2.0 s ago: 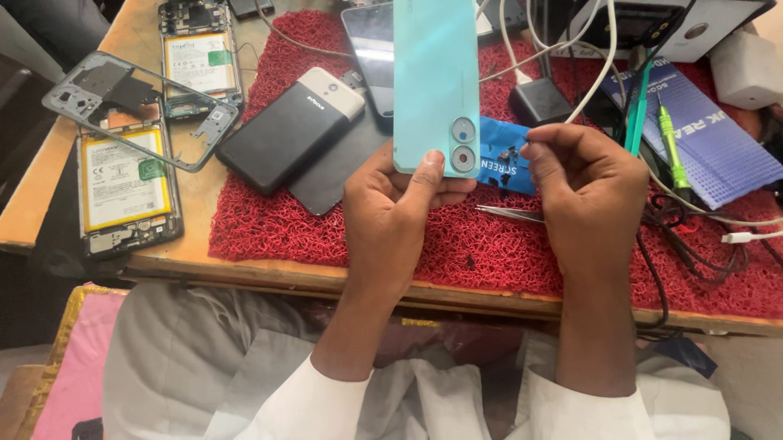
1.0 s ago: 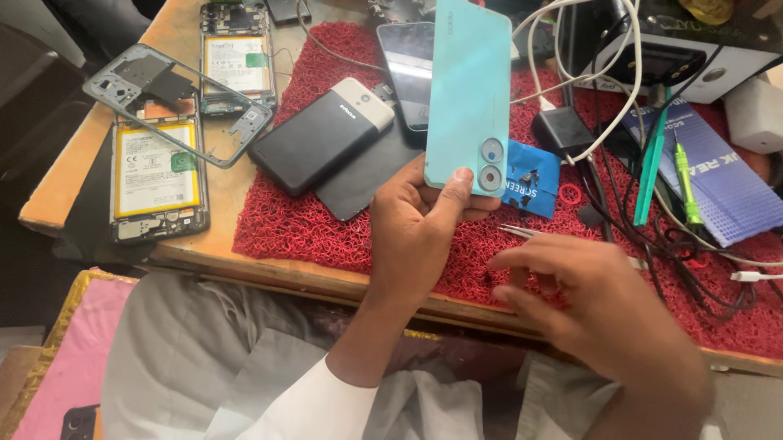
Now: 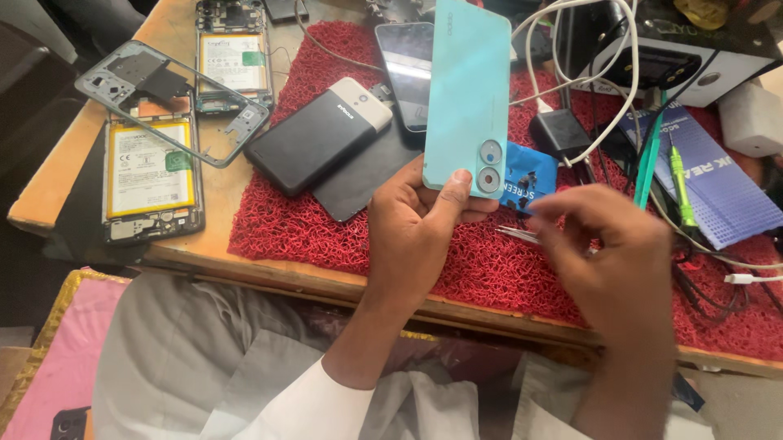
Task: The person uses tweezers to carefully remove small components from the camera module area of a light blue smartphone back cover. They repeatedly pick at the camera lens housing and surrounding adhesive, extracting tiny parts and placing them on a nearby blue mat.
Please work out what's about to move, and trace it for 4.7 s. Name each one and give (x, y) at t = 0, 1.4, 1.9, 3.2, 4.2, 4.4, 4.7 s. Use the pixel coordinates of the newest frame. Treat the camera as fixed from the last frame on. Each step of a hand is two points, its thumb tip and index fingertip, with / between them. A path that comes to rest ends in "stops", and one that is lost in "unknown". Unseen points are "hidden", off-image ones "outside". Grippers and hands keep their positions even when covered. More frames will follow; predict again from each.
metal tweezers: (538, 240) (559, 259) (549, 263) (534, 267) (611, 266) (610, 269) (593, 268)
right hand: (538, 221)/(540, 208) (543, 246)/(540, 230) (532, 231)/(530, 212) (545, 212)/(555, 203) (597, 275)/(592, 241) (592, 275)/(591, 243) (572, 264)/(579, 245)

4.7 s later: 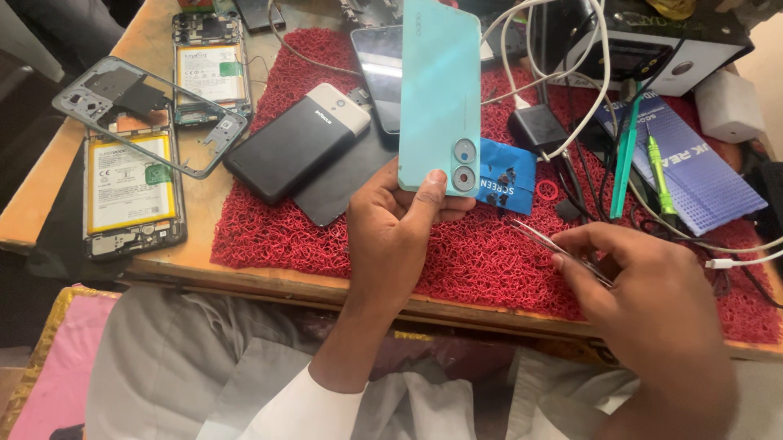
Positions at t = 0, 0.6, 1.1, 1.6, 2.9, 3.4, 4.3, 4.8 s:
metal tweezers: (575, 259) (573, 260) (570, 232) (573, 247) (564, 253) (563, 246) (564, 243) (570, 208)
right hand: (554, 256)/(561, 237) (556, 255)/(557, 239) (560, 226)/(562, 209) (558, 245)/(562, 224) (545, 244)/(546, 233) (550, 247)/(551, 231) (549, 236)/(548, 225) (553, 200)/(564, 178)

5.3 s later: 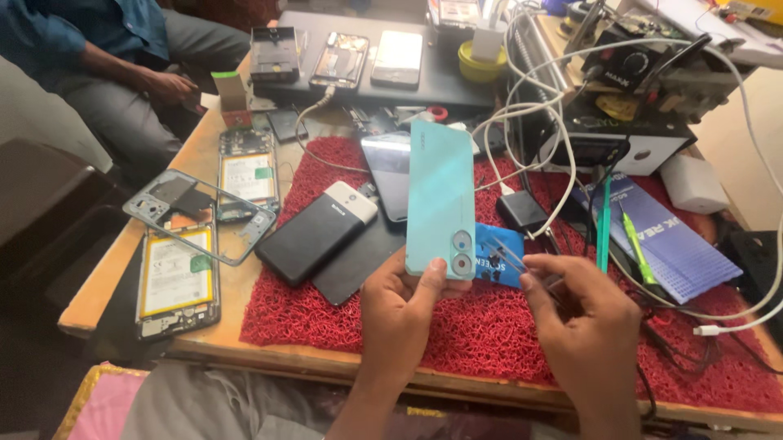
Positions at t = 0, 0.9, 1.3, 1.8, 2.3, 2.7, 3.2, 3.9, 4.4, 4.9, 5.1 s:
light blue phone back cover: (440, 198) (492, 218) (485, 205) (531, 212) (567, 247) (564, 247) (567, 247) (510, 201) (465, 187) (451, 185) (448, 191)
metal tweezers: (540, 281) (536, 304) (541, 318) (544, 311) (544, 316) (545, 315) (550, 324) (543, 319) (529, 311) (532, 312) (538, 310)
left hand: (439, 259)/(452, 251) (449, 275)/(463, 266) (451, 273)/(461, 258) (467, 280)/(472, 252) (475, 285)/(487, 263) (477, 289)/(486, 265) (477, 292)/(487, 266) (460, 285)/(475, 278) (465, 289)/(475, 277) (463, 285)/(473, 273) (462, 283)/(471, 269)
right hand: (527, 279)/(531, 258) (502, 304)/(506, 275) (521, 320)/(520, 294) (520, 302)/(525, 289) (513, 305)/(520, 295) (519, 308)/(525, 298) (514, 311)/(525, 307) (511, 300)/(517, 292) (513, 292)/(518, 283) (511, 289)/(518, 281) (511, 290)/(523, 279)

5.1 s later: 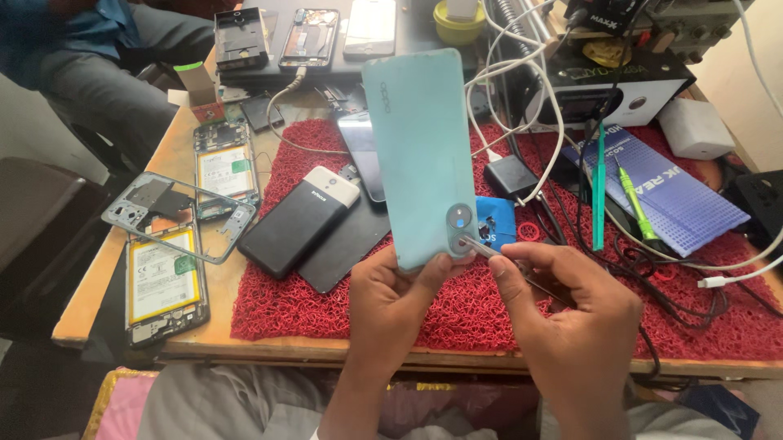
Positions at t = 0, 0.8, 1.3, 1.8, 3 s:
light blue phone back cover: (423, 159) (418, 152) (450, 159) (420, 164) (512, 252)
metal tweezers: (529, 277) (483, 328) (479, 327) (484, 310) (641, 309)
left hand: (447, 257)/(457, 240) (440, 250)/(449, 239) (446, 252)/(451, 240) (447, 253)/(457, 245) (431, 292)/(452, 235)
right hand: (499, 260)/(511, 246) (465, 280)/(472, 263) (466, 273)/(472, 262) (471, 265)/(474, 248) (619, 230)/(616, 228)

